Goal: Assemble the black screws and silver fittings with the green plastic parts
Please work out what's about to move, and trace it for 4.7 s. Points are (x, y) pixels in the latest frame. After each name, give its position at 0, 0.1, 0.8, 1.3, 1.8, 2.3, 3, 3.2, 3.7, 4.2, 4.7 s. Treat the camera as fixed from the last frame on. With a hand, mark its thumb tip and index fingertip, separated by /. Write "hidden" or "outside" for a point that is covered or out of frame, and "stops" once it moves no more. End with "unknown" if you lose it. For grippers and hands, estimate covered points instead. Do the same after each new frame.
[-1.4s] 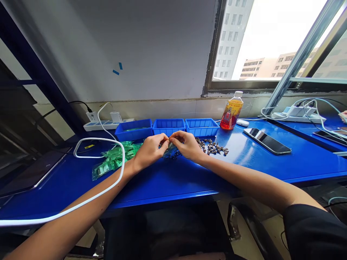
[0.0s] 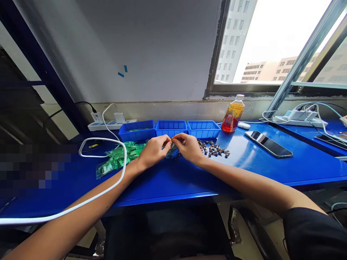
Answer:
small green plastic bag: (172, 149) (172, 149) (173, 149) (172, 149) (173, 148) (172, 146) (168, 141) (170, 135) (172, 133) (136, 124) (139, 128)
left hand: (172, 142)/(171, 147) (172, 142)/(171, 147) (172, 143)/(172, 148) (172, 143)/(171, 147) (172, 143)/(172, 147) (173, 142)/(171, 146) (168, 137)/(169, 138) (165, 139)/(166, 122) (166, 138)/(170, 136) (137, 122)/(136, 117) (164, 148)/(166, 147)
right hand: (173, 140)/(171, 142) (173, 140)/(170, 143) (173, 141)/(171, 142) (173, 141)/(172, 142) (173, 141)/(172, 142) (176, 138)/(175, 138) (170, 141)/(167, 143) (171, 136)/(172, 141) (178, 134)/(176, 132) (173, 140)/(171, 138) (173, 148)/(172, 148)

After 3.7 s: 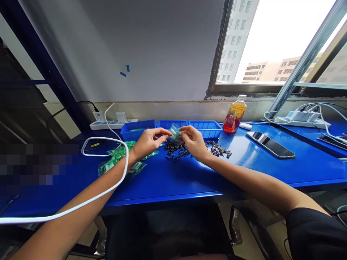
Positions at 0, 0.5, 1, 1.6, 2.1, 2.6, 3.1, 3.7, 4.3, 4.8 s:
small green plastic bag: (175, 133) (139, 123) (141, 127) stops
left hand: (169, 137)/(172, 136) (139, 122)/(138, 116) (166, 147)/(167, 146) (164, 147)/(165, 149) (165, 138)/(164, 140) (170, 141)/(171, 141) stops
right hand: (180, 133)/(178, 132) (175, 140)/(173, 137) (175, 148)/(174, 148) (173, 148)/(173, 147) (174, 147)/(173, 144) (176, 143)/(173, 142) (176, 139)/(174, 142) (175, 139)/(174, 141) (174, 141)/(169, 142) (173, 140)/(170, 142)

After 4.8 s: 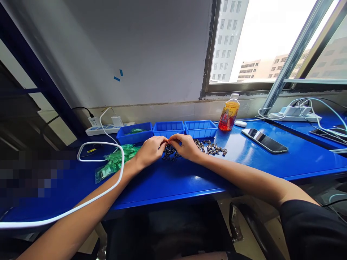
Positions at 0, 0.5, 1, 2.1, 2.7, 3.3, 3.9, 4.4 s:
right hand: (169, 142)/(166, 143) (170, 140)/(170, 141) (170, 140)/(170, 140) (169, 143)/(168, 144) (169, 141)/(173, 148) (171, 144)/(169, 144) stops

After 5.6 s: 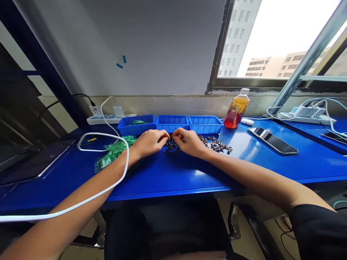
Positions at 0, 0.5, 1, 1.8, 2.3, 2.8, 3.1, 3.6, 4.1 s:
black screws: (171, 136) (170, 137) (170, 137) (166, 139) (177, 122) (183, 119) hidden hidden hidden
silver fitting: hidden hidden hidden hidden hidden hidden hidden (185, 140) (163, 125)
left hand: (167, 139)/(168, 141) (167, 141)/(169, 143) (167, 140)/(169, 142) (164, 139)/(167, 141) (165, 146)/(171, 142) (163, 145)/(166, 148) (159, 142)/(165, 143) (165, 141)/(167, 143) (165, 130)/(164, 133)
right hand: (173, 138)/(171, 139) (172, 138)/(172, 142) (173, 138)/(171, 140) (168, 139)/(167, 141) (179, 123)/(176, 127) (184, 119)/(181, 120) (193, 124)/(193, 128) (186, 143)/(183, 142) (167, 132)/(160, 128)

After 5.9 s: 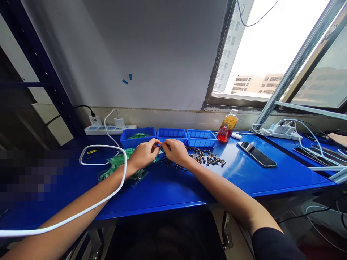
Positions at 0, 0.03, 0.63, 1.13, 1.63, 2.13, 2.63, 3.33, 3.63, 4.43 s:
silver fitting: (161, 144) (161, 145) (161, 147) (200, 125) hidden hidden hidden hidden hidden hidden
silver fitting: hidden hidden hidden hidden (183, 151) (163, 146) stops
left hand: (159, 147)/(161, 146) (160, 148)/(161, 147) (159, 147)/(161, 153) (165, 154)/(166, 152) (165, 157)/(167, 152) (165, 149)/(164, 153) (162, 148)/(162, 150) (159, 145)/(159, 150) (160, 148)/(161, 146) (160, 149)/(161, 147)
right hand: (162, 145)/(161, 150) (162, 145)/(162, 150) (164, 145)/(161, 146) (202, 124)/(200, 128) (185, 151)/(182, 151) (167, 151)/(162, 150) (162, 151)/(159, 148) (164, 147)/(161, 148) stops

